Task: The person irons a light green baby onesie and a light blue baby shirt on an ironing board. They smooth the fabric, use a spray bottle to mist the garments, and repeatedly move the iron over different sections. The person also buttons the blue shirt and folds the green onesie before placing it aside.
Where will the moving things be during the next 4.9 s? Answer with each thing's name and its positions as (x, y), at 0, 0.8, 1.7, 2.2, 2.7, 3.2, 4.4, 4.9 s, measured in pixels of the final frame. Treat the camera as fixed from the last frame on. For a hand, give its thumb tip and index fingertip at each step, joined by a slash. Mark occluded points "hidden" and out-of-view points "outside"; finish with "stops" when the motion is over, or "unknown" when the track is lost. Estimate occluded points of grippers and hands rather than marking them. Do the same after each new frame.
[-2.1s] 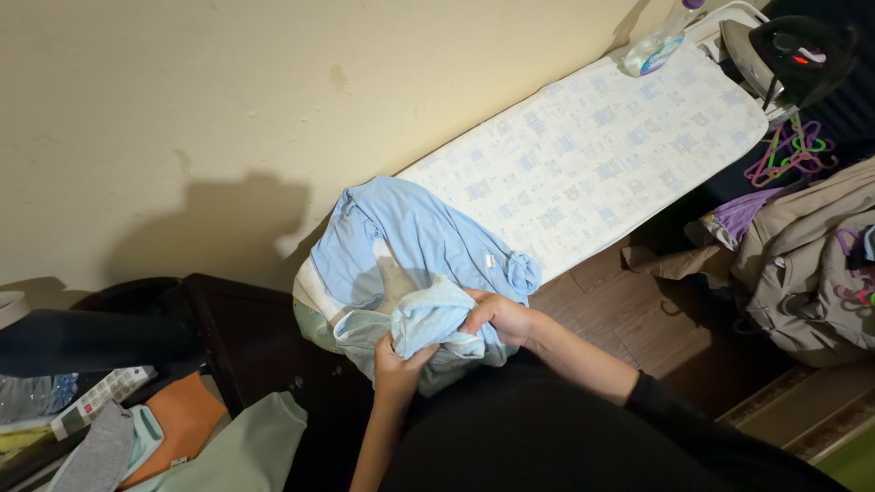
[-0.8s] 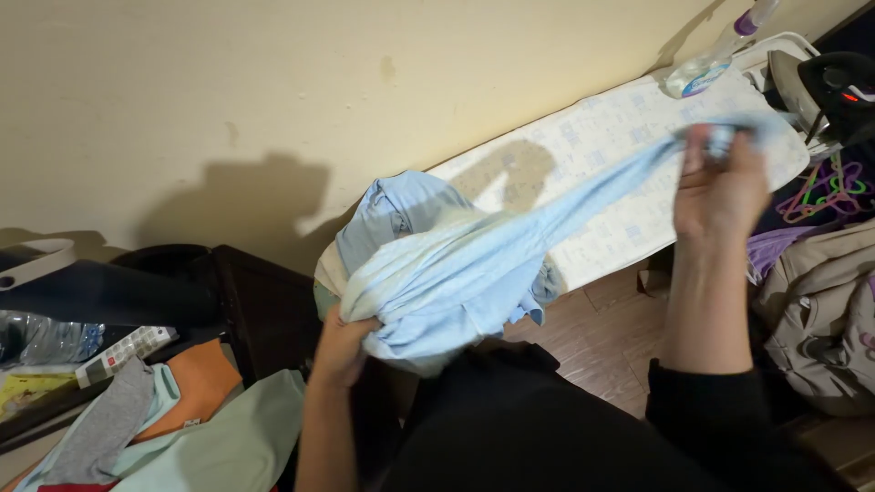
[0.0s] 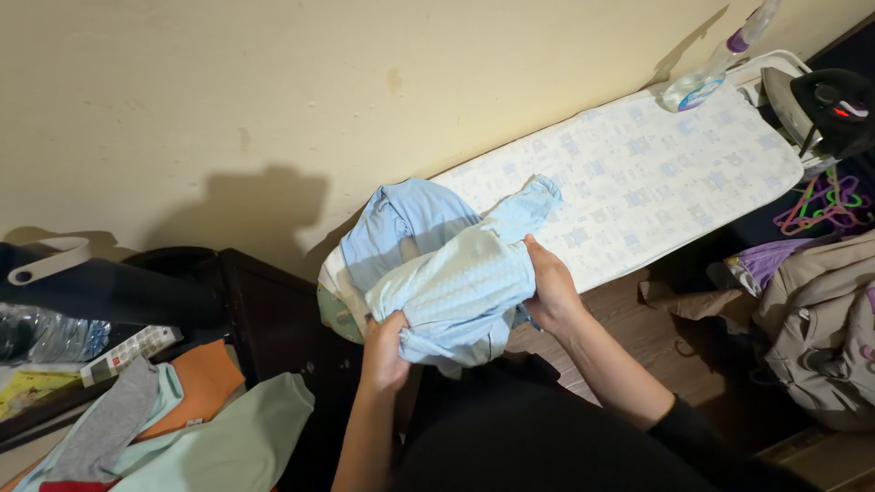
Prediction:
light blue baby shirt with penguin patch: (455, 290) (436, 302) (430, 291) (430, 294) (427, 294) (441, 297) (447, 294) (549, 269)
left hand: (405, 312)/(418, 297) (412, 323)/(409, 292) (415, 331)/(399, 310) (438, 331)/(414, 300) (409, 319)/(395, 296) (432, 329)/(425, 305) (421, 302)/(417, 281) (382, 297)/(389, 278)
right hand: (533, 239)/(509, 247) (470, 302)/(478, 299) (463, 310)/(463, 296) (460, 316)/(454, 284) (440, 330)/(445, 296) (466, 296)/(452, 276) (480, 298)/(484, 286) unknown

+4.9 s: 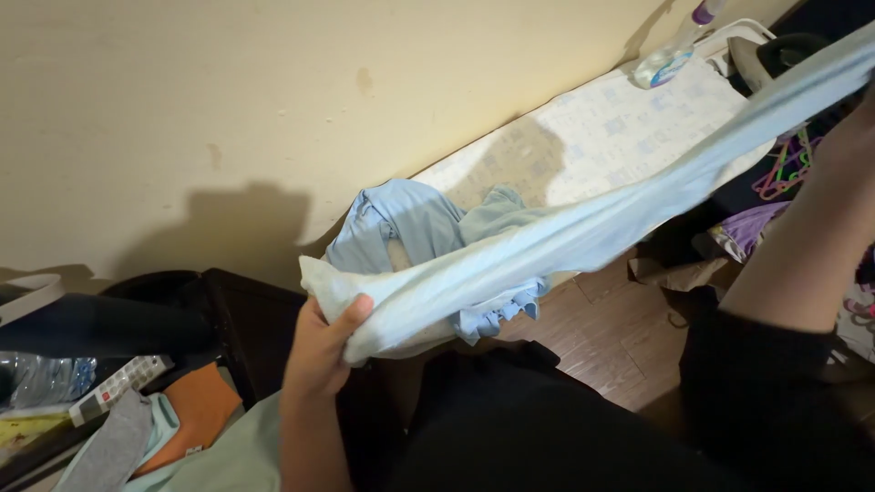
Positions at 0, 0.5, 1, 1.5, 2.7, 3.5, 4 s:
light blue baby shirt with penguin patch: (526, 260) (446, 233) (430, 242) (431, 241) (437, 244) (445, 244) (446, 245)
left hand: (360, 305)/(367, 284) (281, 267)/(261, 262) (411, 325)/(402, 312) (419, 334)/(422, 300) (414, 335)/(423, 317) (441, 320)/(446, 325) (441, 322)/(441, 333)

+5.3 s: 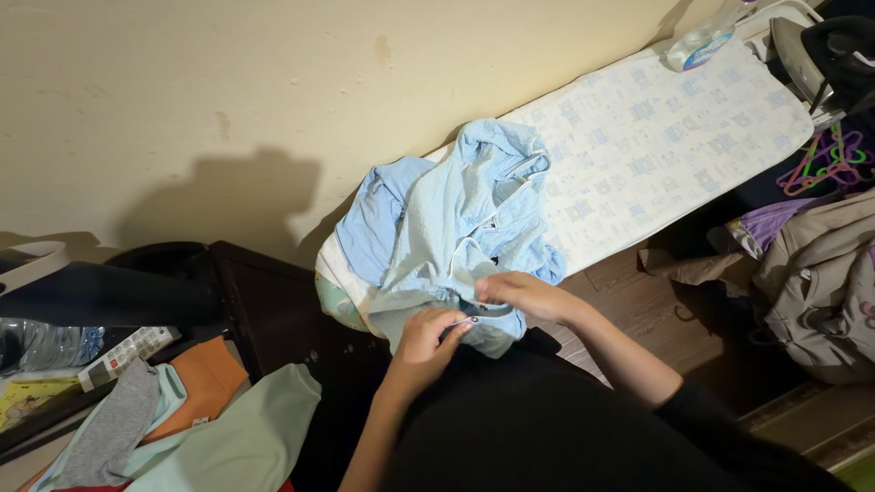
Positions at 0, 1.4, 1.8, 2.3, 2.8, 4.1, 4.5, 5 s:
light blue baby shirt with penguin patch: (462, 235) (471, 225) (471, 223) (477, 222) (480, 218) (485, 225) stops
left hand: (469, 325)/(465, 322) (463, 311)/(464, 307) (469, 312)/(467, 298) (436, 319)/(434, 301) (455, 324)/(450, 308) (432, 310)/(438, 304) (431, 309)/(437, 302) (439, 310)/(447, 304)
right hand: (483, 289)/(479, 302) (476, 314)/(474, 297) (480, 307)/(478, 294) (518, 254)/(522, 243) (502, 296)/(468, 276) (449, 307)/(443, 294) (451, 314)/(446, 290) (456, 319)/(457, 297)

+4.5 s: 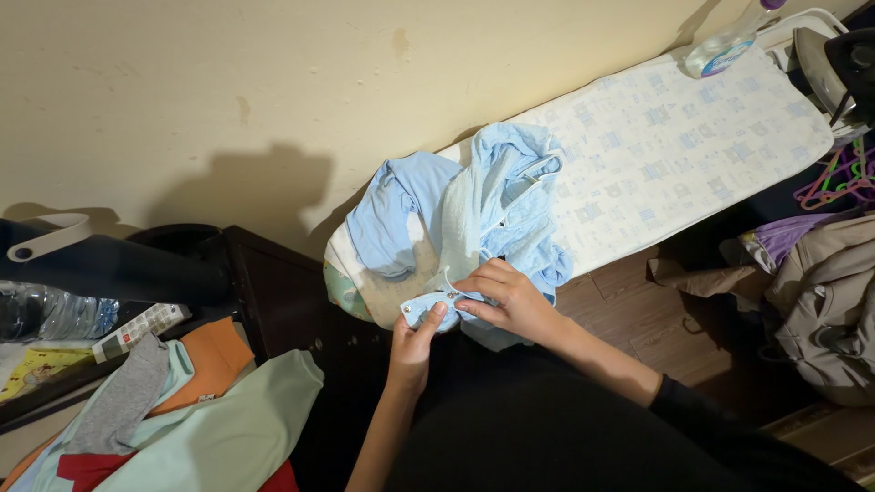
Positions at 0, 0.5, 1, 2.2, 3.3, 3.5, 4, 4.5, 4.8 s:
light blue baby shirt with penguin patch: (498, 225) (496, 225) (496, 223) (497, 229) (499, 228) (497, 229) (477, 250) (472, 234) (642, 250)
left hand: (439, 306)/(446, 299) (446, 307)/(455, 302) (429, 301)/(445, 300) (441, 305)/(445, 308) (458, 320)/(460, 304) (434, 304)/(439, 293) (439, 282)/(443, 278) (559, 229)/(545, 222) (673, 200)/(687, 189)
right hand: (459, 311)/(455, 287) (464, 316)/(466, 294) (468, 305)/(479, 293) (450, 317)/(447, 295) (464, 309)/(477, 304) (451, 312)/(463, 296) (561, 273)/(582, 255) (621, 272)/(629, 271) (617, 313)/(617, 259)

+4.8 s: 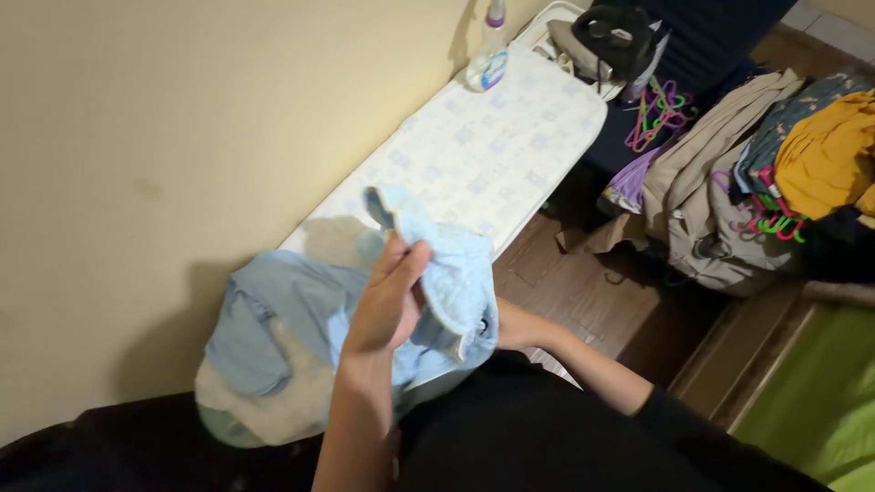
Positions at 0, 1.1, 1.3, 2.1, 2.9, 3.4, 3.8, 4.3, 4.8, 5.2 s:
light blue baby shirt with penguin patch: (448, 284) (417, 205) (411, 208) (428, 202) (434, 217) (442, 187) stops
clear spray bottle with purple nozzle: (488, 57) (488, 57) (488, 57) (488, 57) (488, 57) (481, 23) (557, 121) (613, 76) outside outside
left hand: (419, 251)/(431, 233) (364, 174)/(320, 157) (403, 192)/(384, 167) (463, 178)/(434, 156) (477, 193)/(429, 167) (426, 199)/(398, 192) (347, 246)/(324, 243) (350, 228)/(330, 222) (403, 200)/(391, 185) (396, 203)/(383, 189)
right hand: (466, 343)/(448, 292) (546, 110)/(554, 111) (513, 124)/(518, 124) (502, 96)/(507, 78) (495, 88)/(511, 70) (458, 15)/outside (504, 154)/(481, 165) (567, 109)/(568, 125) (474, 75)/(446, 44) (556, 16)/outside

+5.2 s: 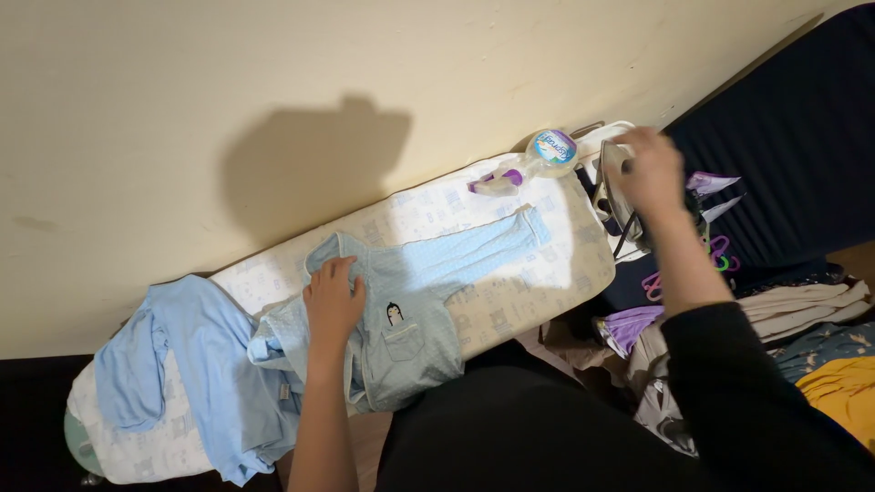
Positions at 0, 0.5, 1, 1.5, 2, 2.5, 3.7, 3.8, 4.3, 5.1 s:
light blue baby shirt with penguin patch: (377, 321) (377, 321) (377, 321) (377, 321) (377, 321) (377, 321) (377, 321) (377, 321) (410, 310) (596, 319)
black and silver clothes iron: (643, 195) (642, 204) (535, 275) (533, 269) (468, 294) (533, 281) (514, 247) (538, 249) (591, 288) (666, 234)
left hand: (360, 280)/(353, 260) (352, 254)/(330, 237) (362, 253)/(350, 227) (345, 252)/(341, 247) (347, 250)/(341, 243) (348, 248)/(338, 242) (342, 241)/(333, 237) (340, 240)/(331, 237) (447, 252)/(432, 218) (516, 275)/(503, 273)
right hand: (609, 164)/(618, 147) (642, 187)/(663, 183) (518, 272)/(539, 257) (518, 243)/(545, 253) (448, 284)/(476, 301) (513, 249)/(531, 274) (483, 237)/(516, 235) (507, 233)/(541, 233) (566, 263)/(595, 269) (598, 215)/(608, 196)

